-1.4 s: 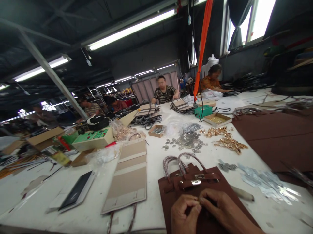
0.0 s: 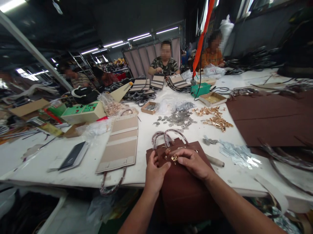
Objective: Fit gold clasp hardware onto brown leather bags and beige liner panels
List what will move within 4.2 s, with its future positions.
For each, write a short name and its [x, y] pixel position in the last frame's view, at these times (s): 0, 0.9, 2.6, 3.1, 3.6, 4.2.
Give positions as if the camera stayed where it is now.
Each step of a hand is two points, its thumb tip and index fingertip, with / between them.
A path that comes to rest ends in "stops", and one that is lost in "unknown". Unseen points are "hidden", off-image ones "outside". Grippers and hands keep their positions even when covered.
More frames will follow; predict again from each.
brown leather bag panel with beige lining: [181, 179] [186, 174] [179, 169] [180, 171] stops
small gold clasp piece: [174, 158] [189, 149] [183, 150] [183, 151] [184, 151] hidden
right hand: [178, 160]/[174, 158] [191, 151]/[187, 150] [186, 152]/[183, 151] [186, 154]/[182, 153] stops

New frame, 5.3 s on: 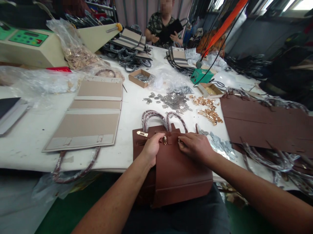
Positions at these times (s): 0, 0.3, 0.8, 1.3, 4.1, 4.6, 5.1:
brown leather bag panel with beige lining: [179, 166] [180, 166] [180, 164] [180, 163] [130, 155] [96, 122] [84, 110]
brown leather bag panel with straps: [146, 189] [146, 189] [146, 189] [146, 189] [146, 189] [146, 189] [158, 180]
right hand: [182, 141]/[181, 141] [183, 144]/[178, 142] [184, 141]/[180, 139] [183, 140]/[180, 139] [167, 58]/[160, 72] [145, 72]/[141, 78] [213, 121]/[216, 121]

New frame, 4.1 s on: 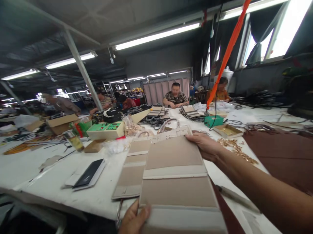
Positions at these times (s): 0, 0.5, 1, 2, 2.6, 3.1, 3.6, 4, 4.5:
brown leather bag panel with beige lining: [176, 185] [149, 169] [137, 162] stops
brown leather bag panel with straps: [227, 215] [227, 215] [224, 215] [220, 215] [218, 216] [220, 219] [214, 216] [211, 215] [209, 212]
small gold clasp piece: hidden hidden [250, 159] [232, 173] [217, 178] [204, 182] [200, 186] [193, 178] [191, 180]
right hand: [183, 135]/[181, 139] [173, 133]/[171, 137] [247, 161]/[251, 160] [233, 172]/[234, 173] [254, 180]/[252, 178] [205, 179]/[204, 179] [201, 186]/[202, 189] [192, 180]/[196, 180] [190, 180]/[194, 182]

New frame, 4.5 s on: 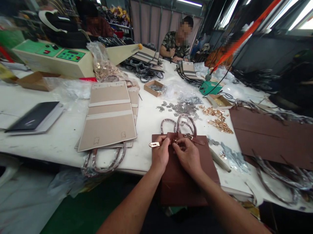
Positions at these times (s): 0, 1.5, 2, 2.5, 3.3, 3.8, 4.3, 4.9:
brown leather bag panel with straps: [185, 170] [187, 171] [193, 168] [202, 172] [218, 178] [194, 173] [193, 173] [188, 172]
left hand: [168, 139]/[170, 140] [169, 138]/[170, 139] [171, 136]/[171, 136] [177, 134]/[171, 123] [217, 138]/[210, 142] [197, 149]/[191, 141] [199, 146]/[194, 145] [196, 145]/[193, 147]
right hand: [173, 143]/[176, 144] [174, 143]/[172, 141] [175, 138]/[172, 138] [226, 154]/[223, 150] [205, 149]/[198, 149] [211, 145]/[206, 146] [210, 149]/[205, 147] [203, 149]/[200, 148]

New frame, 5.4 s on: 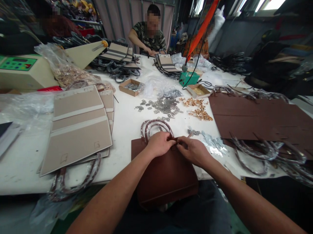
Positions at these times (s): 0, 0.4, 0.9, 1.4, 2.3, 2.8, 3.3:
brown leather bag panel with straps: [165, 172] [165, 171] [162, 169] [159, 164] [162, 159] [162, 152] [162, 152]
grey-handled hand tool: [202, 153] [202, 153] [202, 153] [202, 153] [209, 135] hidden hidden
small gold clasp piece: hidden hidden hidden hidden hidden [192, 99] [185, 107]
left hand: [175, 142]/[171, 144] [175, 141]/[170, 144] [148, 161]/[139, 146] [138, 157]/[130, 146] [145, 148]/[144, 141] unknown
right hand: [179, 146]/[177, 144] [177, 143]/[179, 136] [178, 151]/[185, 135] [177, 141]/[183, 128] [206, 139]/[205, 130] [194, 102]/[191, 101] [187, 106]/[186, 108]

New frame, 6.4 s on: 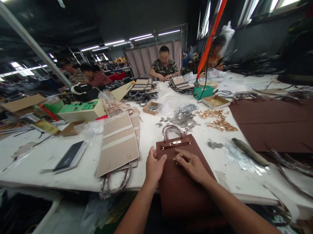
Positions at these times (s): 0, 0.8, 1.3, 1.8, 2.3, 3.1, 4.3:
small gold clasp piece: [175, 159] [174, 144] [185, 138] [179, 139] stops
left hand: [165, 155]/[153, 146] [169, 140]/[168, 138] [163, 139]/[172, 140] [161, 138]/[173, 140] [160, 137]/[173, 140] [161, 138]/[172, 140] [164, 139]/[174, 139]
right hand: [177, 157]/[178, 163] [177, 144]/[176, 146] [185, 139]/[185, 140] [181, 139]/[179, 141] [181, 140]/[179, 142] [181, 143]/[175, 140] [181, 143]/[177, 141]

